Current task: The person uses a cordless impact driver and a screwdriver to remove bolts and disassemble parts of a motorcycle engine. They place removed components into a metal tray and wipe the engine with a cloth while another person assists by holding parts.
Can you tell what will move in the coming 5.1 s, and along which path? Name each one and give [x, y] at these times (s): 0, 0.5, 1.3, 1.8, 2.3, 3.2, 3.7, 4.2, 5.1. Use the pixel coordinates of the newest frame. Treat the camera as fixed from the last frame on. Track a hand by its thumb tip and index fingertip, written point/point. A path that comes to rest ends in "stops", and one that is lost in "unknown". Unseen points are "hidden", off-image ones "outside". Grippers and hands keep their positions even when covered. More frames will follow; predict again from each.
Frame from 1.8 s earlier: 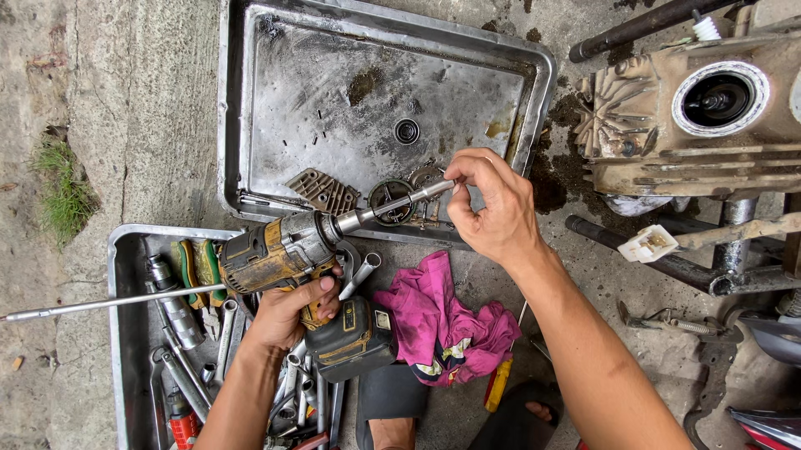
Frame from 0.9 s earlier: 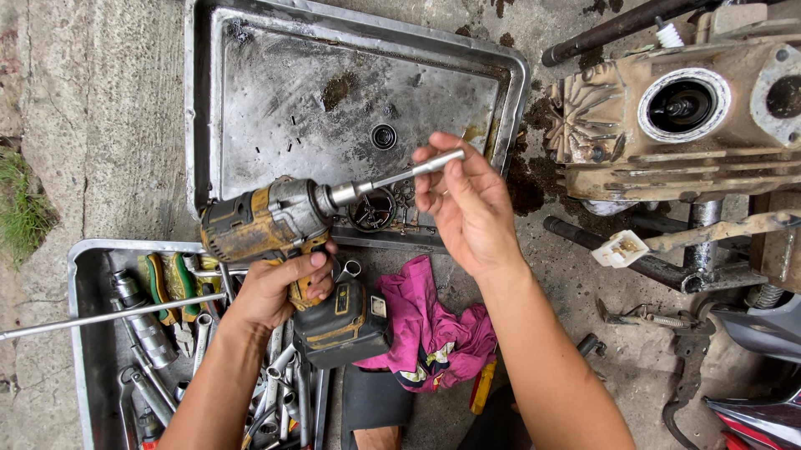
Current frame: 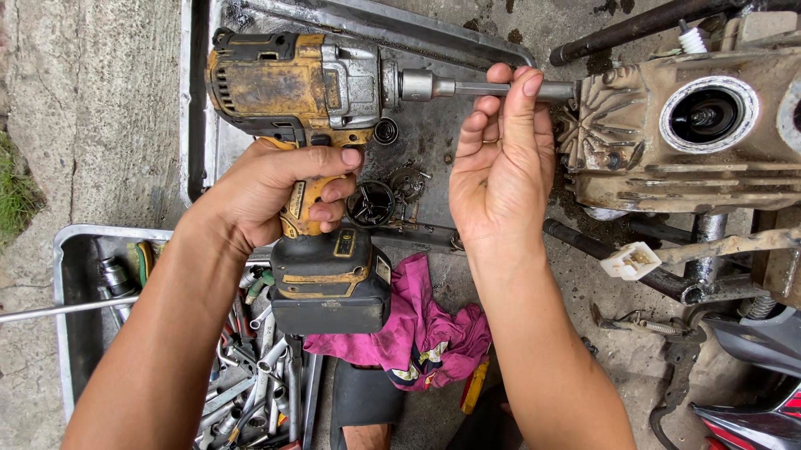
yellow cordless impact driver: [313, 150] [306, 166] [235, 295] [249, 299] [262, 282] [319, 153] [327, 154] [318, 203] [250, 321]
left hand: [357, 162]/[331, 174] [351, 178]/[359, 185] [270, 302]/[285, 296] [289, 304]/[290, 312] [293, 290]/[310, 285] [354, 182]/[347, 177] [354, 188]/[342, 172] [353, 221]/[361, 208] [280, 328]/[297, 319]
right hand: [529, 82]/[521, 72] [526, 94]/[515, 76] [419, 225]/[415, 206] [436, 224]/[432, 213] [412, 249]/[412, 190] [558, 79]/[530, 71] [566, 78]/[533, 59] [535, 112]/[517, 93] [413, 259]/[409, 239]

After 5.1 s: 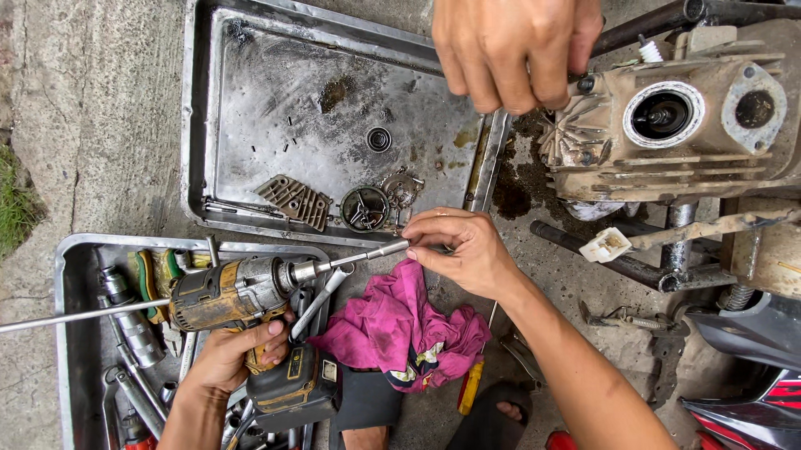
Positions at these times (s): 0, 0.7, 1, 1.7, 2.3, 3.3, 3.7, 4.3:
yellow cordless impact driver: [253, 320] [258, 322] [275, 332] [414, 403] [466, 375] [454, 404] stops
yellow and red screwdriver: [473, 378] [473, 378] [473, 378] [479, 378] [602, 373] [617, 414] [614, 373] [535, 379]
shallow metal parts tray: [347, 122] [347, 122] [347, 122] [347, 122] [347, 122] [347, 122] [347, 122] [365, 132]
left hand: [279, 330]/[296, 322] [282, 328]/[295, 322] [302, 342]/[311, 331] [433, 399]/[433, 398] [469, 394]/[443, 372] outside outside/[293, 447] [240, 162]/[200, 138]
right hand: [408, 256]/[404, 237] [419, 248]/[412, 233] [439, 270]/[441, 239] [474, 393]/[485, 372] [608, 405]/[600, 350] [613, 434]/[612, 377] [609, 384]/[597, 340] [531, 386]/[526, 359]

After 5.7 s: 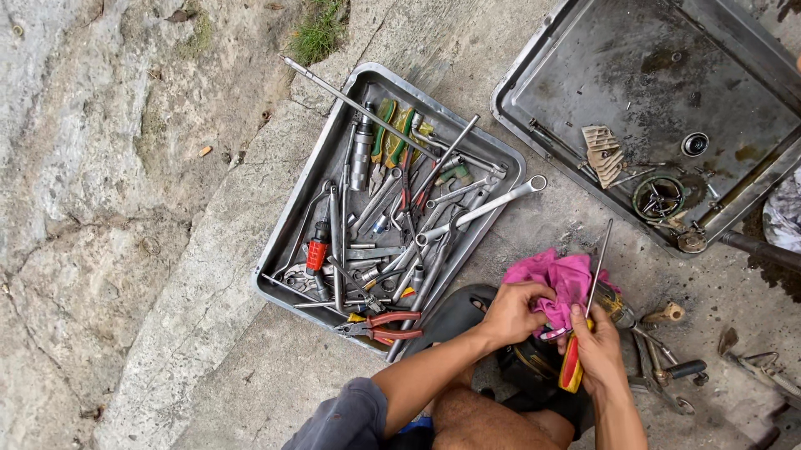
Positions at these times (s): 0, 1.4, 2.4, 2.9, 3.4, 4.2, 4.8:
yellow and red screwdriver: [579, 337] [594, 323] [594, 323] [570, 305] [567, 301] [556, 291] [558, 332]
pink rag: [553, 283] [534, 274] [534, 274] [534, 274] [534, 274] [534, 287] [532, 267]
small silver wrench: hidden [707, 250] outside [571, 281] hidden hidden hidden
left hand: [551, 315]/[557, 300] [681, 316]/[655, 304] outside [581, 305]/[576, 278] [406, 248]/[384, 220] [507, 285]/[525, 296] [521, 241]/[514, 257]
right hand: [572, 307]/[571, 305] [688, 285]/[668, 271] outside [574, 311]/[565, 301] [554, 325]/[571, 313] [542, 314]/[543, 288] [556, 353]/[548, 328]

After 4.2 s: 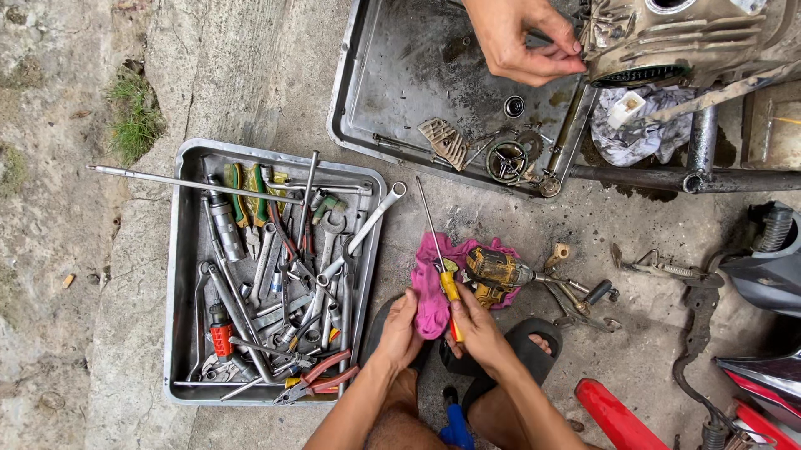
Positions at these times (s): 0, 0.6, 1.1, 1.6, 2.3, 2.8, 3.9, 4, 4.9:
yellow and red screwdriver: [448, 283] [456, 322] [466, 263] [533, 257] [489, 377] [468, 348] [501, 134] [505, 130] [487, 92]
pink rag: [433, 285] [432, 265] [440, 293] [452, 313] [444, 276] [439, 291] [433, 252] stops
left hand: [412, 293]/[434, 294] [417, 244]/[416, 262] [459, 310]/[444, 272] [472, 330]/[446, 296] [451, 248]/[449, 256] [450, 285]/[441, 280] [450, 162]/[459, 127] [455, 158]/[464, 122] [409, 125]/[408, 86]
right hand: [453, 305]/[449, 279] [472, 337]/[462, 316] [494, 269]/[494, 255] [539, 243]/[515, 251] [450, 301]/[445, 294] [449, 323]/[449, 337] [547, 115]/[536, 106] [557, 112]/[544, 106] [493, 62]/[494, 76]

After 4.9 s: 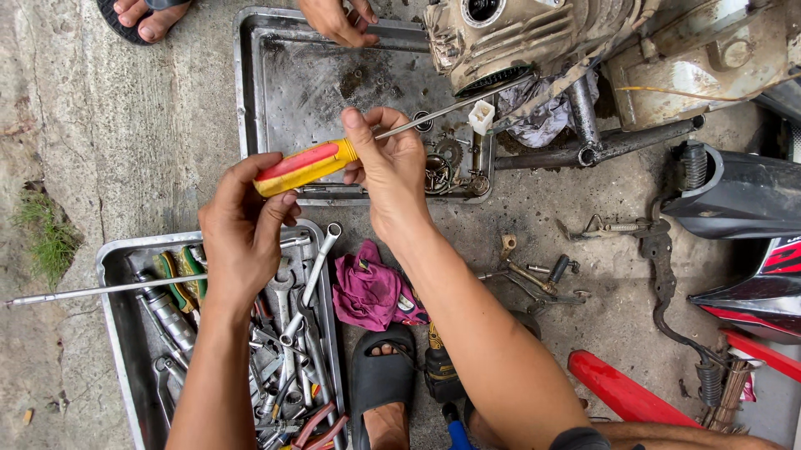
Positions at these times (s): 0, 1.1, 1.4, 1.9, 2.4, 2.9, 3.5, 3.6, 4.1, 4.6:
yellow and red screwdriver: [332, 155] [344, 162] [342, 158] [337, 156] [338, 168] [339, 167] [345, 173] [332, 174] [337, 174] [351, 189]
left hand: [289, 192]/[275, 157] [294, 208]/[268, 160] [249, 184]/[303, 222] [286, 199]/[261, 162] [253, 182]/[296, 220] [257, 172]/[291, 200] [297, 220]/[276, 178] [273, 200]/[281, 192] [235, 184]/[296, 233] [326, 223]/[309, 178]
right hand: [349, 113]/[362, 120] [353, 148]/[369, 132] [346, 165]/[357, 113] [350, 165]/[366, 116] [353, 161]/[358, 139] [351, 164]/[351, 132] [341, 145]/[357, 142] [349, 133]/[341, 142] [358, 168]/[361, 128] [386, 158]/[393, 133]

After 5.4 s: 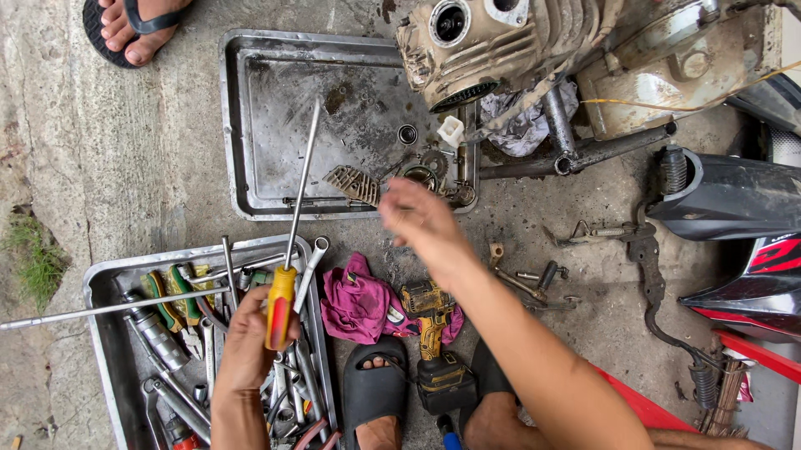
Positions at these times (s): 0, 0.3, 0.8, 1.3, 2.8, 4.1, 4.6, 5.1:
yellow and red screwdriver: [283, 285] [456, 279] [583, 227] [614, 221] [559, 214] hidden [449, 327] [445, 319]
left hand: [251, 317]/[283, 298] [400, 326]/[404, 323] [388, 304]/[387, 299] [343, 279]/[349, 282] [590, 46]/outside unknown
right hand: [379, 209]/[383, 183] [446, 287]/[435, 271] [565, 205]/[548, 188] [597, 204]/[576, 190] [564, 184]/[534, 155] [413, 217]/[423, 225] [440, 327]/[436, 315] [434, 322]/[430, 310]

